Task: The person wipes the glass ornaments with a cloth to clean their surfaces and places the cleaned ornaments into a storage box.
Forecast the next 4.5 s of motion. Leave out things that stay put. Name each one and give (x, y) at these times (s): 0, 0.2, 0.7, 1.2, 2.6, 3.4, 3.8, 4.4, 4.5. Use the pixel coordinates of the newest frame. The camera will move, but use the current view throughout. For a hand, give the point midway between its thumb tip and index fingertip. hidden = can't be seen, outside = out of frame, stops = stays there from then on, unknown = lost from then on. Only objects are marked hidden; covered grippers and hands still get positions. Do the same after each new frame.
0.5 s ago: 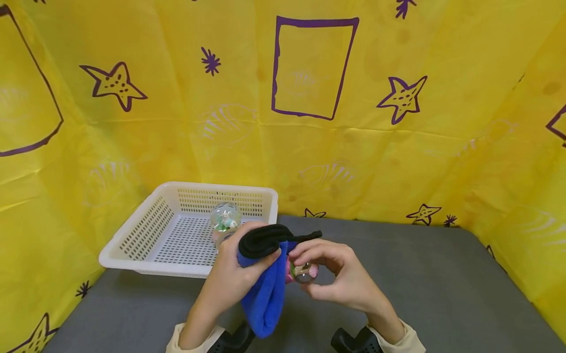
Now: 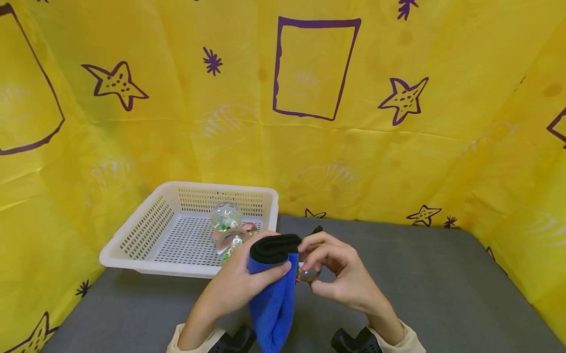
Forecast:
blue and black cleaning cloth: (273, 284) (270, 282) (266, 271) (272, 267) (269, 272) (274, 272) (274, 276) (271, 269) (267, 269)
small glass snow globe with pink base: (304, 272) (301, 270) (300, 265) (302, 254) (303, 263) (308, 248) (308, 252) stops
left hand: (287, 255) (280, 248) (272, 237) (275, 239) (275, 237) (277, 241) (280, 244) (276, 242) (274, 241)
right hand: (305, 280) (304, 281) (300, 271) (300, 261) (309, 270) (311, 247) (312, 252) (303, 246) (302, 249)

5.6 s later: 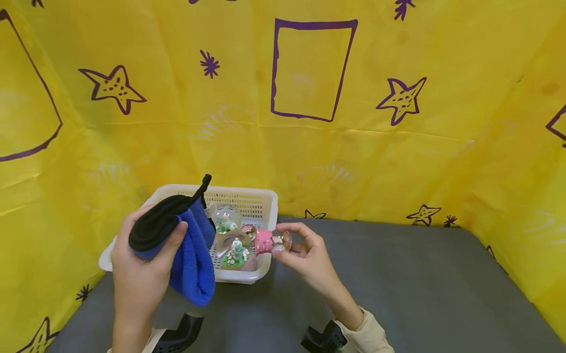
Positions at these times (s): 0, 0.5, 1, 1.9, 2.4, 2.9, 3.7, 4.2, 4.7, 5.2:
blue and black cleaning cloth: (183, 242) (167, 242) (150, 244) (135, 241) (136, 241) (141, 241) (161, 242) (195, 245) (245, 261) (279, 281)
small glass snow globe with pink base: (273, 241) (229, 236) (196, 244) (199, 257) (199, 259) (199, 260) (204, 260) stops
left hand: (169, 218) (156, 218) (135, 217) (112, 215) (116, 215) (121, 214) (146, 214) (192, 217) (250, 234) (293, 260)
right hand: (271, 243) (227, 237) (192, 245) (189, 258) (189, 258) (191, 257) (207, 249) (249, 248) (290, 246) (299, 245)

